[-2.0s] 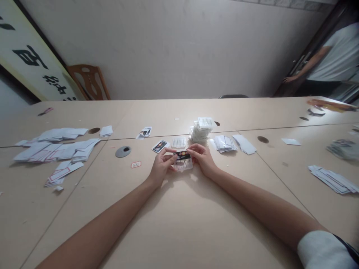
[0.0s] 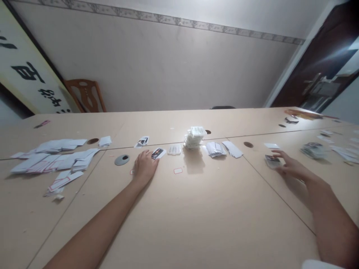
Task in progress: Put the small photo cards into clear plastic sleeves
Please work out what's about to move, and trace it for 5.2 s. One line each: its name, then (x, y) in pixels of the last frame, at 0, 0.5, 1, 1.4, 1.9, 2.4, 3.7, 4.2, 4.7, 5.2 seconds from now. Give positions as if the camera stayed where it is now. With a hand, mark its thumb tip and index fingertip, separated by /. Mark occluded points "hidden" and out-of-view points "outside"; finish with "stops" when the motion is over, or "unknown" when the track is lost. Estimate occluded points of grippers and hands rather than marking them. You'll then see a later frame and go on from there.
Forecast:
small dark photo sticker: (158, 153) (155, 148) (173, 152) (172, 155) (174, 162) (173, 163) (170, 164) (169, 160) stops
white sticker backing paper: hidden (155, 149) (173, 153) (172, 157) (175, 164) (173, 165) (170, 166) (169, 162) stops
left hand: (157, 158)/(154, 152) (156, 153)/(155, 149) (168, 159)/(170, 151) (169, 162)/(173, 153) (173, 163)/(177, 161) (173, 164)/(176, 164) (171, 164)/(172, 164) (169, 162)/(171, 163) (170, 160)/(168, 157) (171, 160)/(168, 156)
right hand: (274, 167)/(272, 155) (254, 149)/(256, 144) (179, 156)/(179, 154) (176, 161)/(176, 160) (175, 162)/(177, 162) (174, 164)/(175, 166) (174, 165)/(175, 166) (174, 164)/(176, 165) stops

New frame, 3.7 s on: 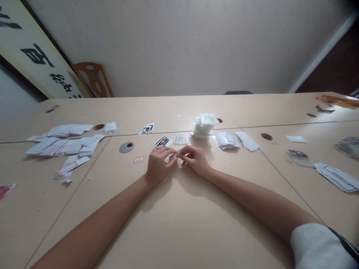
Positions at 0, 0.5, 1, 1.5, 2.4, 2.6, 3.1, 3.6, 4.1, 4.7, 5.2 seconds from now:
small dark photo sticker: (173, 155) (173, 151) (174, 148) (172, 149) (173, 150) (174, 151) (175, 152) (169, 145) (167, 143) (163, 142) (164, 142)
white sticker backing paper: (174, 156) (173, 152) (174, 149) (173, 150) (173, 152) (174, 153) (177, 156) (177, 155) (179, 153) (187, 142) (232, 131)
left hand: (175, 154)/(177, 155) (173, 153)/(175, 153) (175, 150)/(172, 146) (175, 150)/(173, 145) (167, 147)/(169, 147) (169, 147)/(171, 148) (171, 149)/(175, 148) (164, 144)/(166, 141) (162, 141)/(163, 143) (160, 140)/(161, 142) (164, 142)/(164, 144)
right hand: (178, 156)/(180, 157) (179, 155)/(182, 156) (181, 152)/(184, 153) (179, 154)/(183, 155) (181, 158)/(182, 157) (180, 153)/(182, 154) (181, 154)/(185, 158) (185, 155)/(188, 158) (188, 154)/(191, 156) (192, 145)/(196, 151) (234, 135)/(235, 137)

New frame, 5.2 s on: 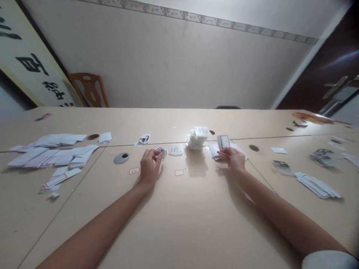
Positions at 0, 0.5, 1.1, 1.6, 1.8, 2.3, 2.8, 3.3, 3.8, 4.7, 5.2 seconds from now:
small dark photo sticker: (161, 153) (161, 155) (173, 158) (176, 156) (177, 143) (169, 138) (181, 135) (195, 144) (191, 148) (192, 148) (193, 145)
white sticker backing paper: (224, 143) (217, 151) (220, 150) stops
clear plastic case: (176, 150) (176, 150) (176, 150) (176, 150) (176, 150) (175, 151) (179, 162) (181, 163) (179, 162) (181, 168) (181, 165)
left hand: (162, 153)/(161, 155) (163, 155)/(164, 155) (174, 167)/(176, 168) (175, 168)/(179, 166) (172, 165)/(176, 162) (169, 163)/(173, 162) (174, 159)/(171, 153) (176, 160)/(178, 159) (178, 167)/(178, 162) (178, 170)/(182, 166) (172, 162)/(172, 158)
right hand: (226, 147)/(227, 148) (222, 146)/(224, 155) (175, 160)/(175, 165) (178, 155)/(180, 160) (176, 153)/(176, 146) (174, 156)/(170, 138) (179, 150)/(181, 137) (190, 156)/(196, 148) (183, 167)/(191, 151) (183, 167)/(192, 152) (186, 161)/(193, 149)

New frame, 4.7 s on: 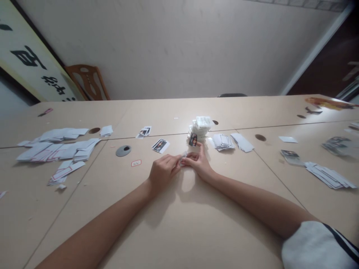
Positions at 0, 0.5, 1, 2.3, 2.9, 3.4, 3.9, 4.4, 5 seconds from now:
left hand: (179, 162)/(182, 158) (172, 153)/(173, 149) (170, 154)/(170, 150) (178, 160)/(176, 149) (178, 162)/(177, 152) (181, 160)/(174, 147) (186, 166)/(177, 148) (179, 156)/(178, 156) (179, 157)/(177, 158)
right hand: (183, 159)/(193, 143) (187, 152)/(194, 140) (189, 152)/(196, 140) (188, 154)/(194, 142) (188, 155)/(194, 142) (188, 150)/(192, 141) (183, 160)/(191, 142) (188, 156)/(194, 140) (187, 154)/(195, 140)

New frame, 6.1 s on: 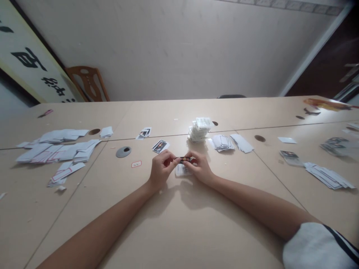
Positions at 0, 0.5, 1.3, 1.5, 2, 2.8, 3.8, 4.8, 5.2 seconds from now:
small dark photo sticker: (185, 158) (182, 156) (183, 155) (188, 150) (191, 148) (183, 158) stops
clear plastic case: (183, 170) (183, 170) (183, 170) (183, 170) (183, 165) stops
left hand: (180, 158)/(176, 165) (180, 158)/(176, 164) (176, 154)/(174, 154) (182, 162)/(179, 157) (186, 171)/(180, 159) (181, 160)/(178, 155) (182, 158)/(179, 157) (181, 157)/(178, 158) (179, 155)/(177, 158)
right hand: (183, 161)/(186, 163) (183, 160)/(185, 156) (188, 154)/(189, 156) (192, 150)/(194, 150) (195, 148)/(197, 149) (187, 155)/(189, 158) stops

